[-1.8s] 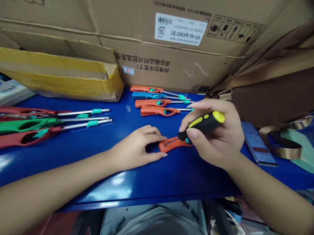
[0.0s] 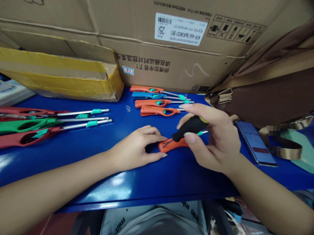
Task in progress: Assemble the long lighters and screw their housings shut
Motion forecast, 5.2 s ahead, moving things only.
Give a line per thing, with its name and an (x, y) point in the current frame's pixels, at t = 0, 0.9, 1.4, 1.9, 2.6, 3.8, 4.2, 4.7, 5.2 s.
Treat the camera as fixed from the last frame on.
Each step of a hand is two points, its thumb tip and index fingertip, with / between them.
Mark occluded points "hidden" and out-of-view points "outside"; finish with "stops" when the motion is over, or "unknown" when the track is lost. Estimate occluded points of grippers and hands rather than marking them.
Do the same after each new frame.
black and yellow screwdriver: (189, 127) (188, 126) (185, 126) (196, 130) (186, 126) (185, 128) (182, 129) (181, 129) (183, 132)
right hand: (183, 138)/(185, 109) (191, 134)/(189, 98) (187, 134)/(182, 106) (184, 135)/(186, 116) (187, 134)/(186, 102) (179, 137)/(187, 107) (181, 138)/(185, 111) (175, 139)/(176, 113) (177, 146)/(175, 116)

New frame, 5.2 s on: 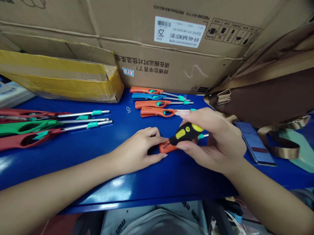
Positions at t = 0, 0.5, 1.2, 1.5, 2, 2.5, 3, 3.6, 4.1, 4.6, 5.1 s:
black and yellow screwdriver: (184, 133) (182, 128) (186, 129) (182, 128) (181, 126) (182, 128) (182, 128) (179, 130) stops
right hand: (177, 146)/(176, 118) (187, 134)/(176, 107) (177, 138)/(177, 117) (183, 135)/(175, 108) (176, 134)/(172, 110) (176, 136)/(173, 114) (186, 137)/(173, 107) (184, 133)/(168, 116) (181, 132)/(168, 115) (172, 140)/(164, 119) (171, 139)/(168, 122)

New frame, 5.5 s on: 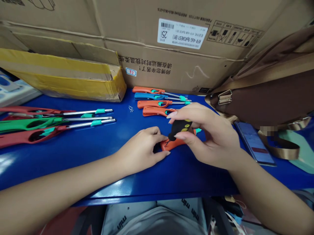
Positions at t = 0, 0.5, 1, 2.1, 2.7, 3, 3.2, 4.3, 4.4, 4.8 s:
black and yellow screwdriver: (179, 128) (182, 124) (184, 124) hidden (208, 119) (186, 136) (189, 134) (173, 87) (176, 88) (185, 91)
orange long lighter: (175, 143) (175, 142) (175, 142) (172, 144) (176, 143) (169, 139) (171, 135) (161, 91) (162, 91) (164, 92)
orange lighter housing half: (159, 112) (159, 112) (159, 112) (159, 112) (159, 112) (159, 112) (159, 112) (159, 112) (159, 112) (174, 121)
orange long lighter: (156, 104) (156, 104) (156, 104) (156, 104) (156, 104) (156, 104) (156, 104) (165, 112) (165, 113) (160, 111)
left hand: (168, 151)/(168, 145) (168, 151)/(168, 145) (169, 151)/(169, 145) (170, 150)/(169, 146) (155, 150)/(164, 143) (153, 145)/(158, 136) (155, 127)/(159, 121) (166, 111)/(166, 99) (164, 109)/(165, 100) (169, 119)/(169, 115)
right hand: (175, 135)/(170, 119) (174, 132)/(173, 116) (175, 131)/(171, 114) (173, 138)/(164, 124) (187, 126)/(181, 123) (175, 148)/(173, 137) (180, 141)/(176, 135) (165, 94)/(165, 89) (168, 94)/(168, 89) (177, 98)/(175, 93)

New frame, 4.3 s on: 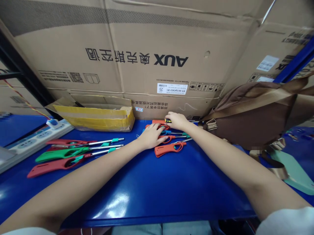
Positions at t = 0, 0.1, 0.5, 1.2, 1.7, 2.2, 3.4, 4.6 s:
black and yellow screwdriver: (170, 121) (172, 121) (178, 124) (203, 137) (205, 142) stops
orange lighter housing half: (168, 149) (168, 149) (170, 148) (163, 150) (163, 153) (159, 148) (166, 152) (165, 148)
orange lighter housing half: hidden hidden hidden hidden (165, 157) (167, 156) (165, 165) (166, 164)
clear lighter fuel tank: hidden hidden hidden hidden hidden (161, 150) (162, 162) (161, 163)
metal lighter nozzle with wires: (187, 140) (187, 140) (187, 140) (184, 143) (182, 149) (184, 142) (196, 154) hidden
teal lighter trigger: hidden hidden hidden (170, 149) (171, 154) (174, 144) (174, 164) (177, 160)
left hand: (167, 138)/(166, 128) (165, 136)/(165, 129) (168, 145)/(169, 141) (158, 159)/(159, 149) (158, 158)/(160, 151) (161, 155)/(160, 150) (163, 161)/(164, 162) (160, 166)/(161, 159)
right hand: (165, 124)/(165, 120) (167, 124)/(167, 119) (175, 127)/(173, 123) (200, 137)/(201, 134) (181, 150)/(179, 152) (183, 140)/(181, 145) (173, 161)/(175, 164) (178, 159)/(178, 158)

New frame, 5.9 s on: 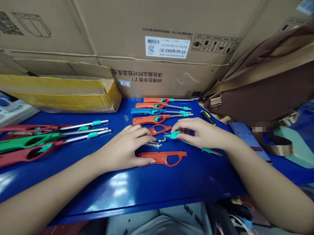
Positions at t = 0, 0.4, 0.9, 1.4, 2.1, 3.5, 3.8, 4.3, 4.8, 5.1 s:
orange lighter housing half: (158, 130) (158, 130) (158, 130) (158, 130) (159, 129) (163, 140) stops
clear lighter fuel tank: (153, 144) (154, 145) (152, 143) (147, 144) (145, 148) stops
metal lighter nozzle with wires: (200, 148) (200, 146) (186, 138) (188, 134) (189, 137) (196, 145) stops
teal lighter trigger: (174, 135) (173, 148) stops
orange long lighter: (153, 119) (153, 119) (153, 119) (153, 119) (153, 119) (157, 128) (154, 126) stops
left hand: (154, 162)/(156, 143) (153, 154)/(155, 148) (148, 144)/(152, 141) (145, 144)/(143, 140) (151, 135)/(153, 134) (144, 131)/(145, 123) (145, 132)/(142, 122) (147, 131)/(144, 127) (148, 130)/(143, 130) (143, 122)/(141, 123)
right hand: (176, 136)/(173, 136) (186, 142)/(192, 138) (187, 141)/(184, 141) (186, 136)/(187, 137) (177, 135)/(178, 138) (172, 131)/(168, 127) (170, 121)/(171, 125) (168, 121)/(168, 119) (164, 121)/(166, 123) (161, 115)/(162, 117)

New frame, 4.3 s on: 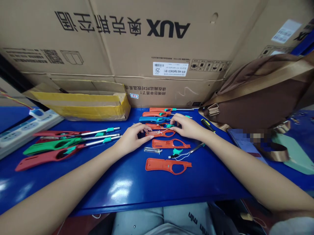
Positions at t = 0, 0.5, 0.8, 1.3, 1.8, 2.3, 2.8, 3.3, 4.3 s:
blue long lighter: (155, 119) (155, 119) (155, 119) (155, 119) (155, 119) (155, 119) (155, 120) (158, 120) (163, 121)
left hand: (154, 136)/(151, 133) (155, 136)/(150, 136) (150, 129)/(148, 130) (154, 135)/(154, 132) (148, 130)/(151, 127) (149, 130)/(151, 125) (146, 121)/(148, 118) unknown
right hand: (172, 128)/(172, 127) (169, 128)/(170, 130) (166, 123)/(166, 124) (158, 126)/(162, 125) (164, 123)/(164, 125) (165, 125)/(165, 127) (166, 121)/(166, 117) unknown

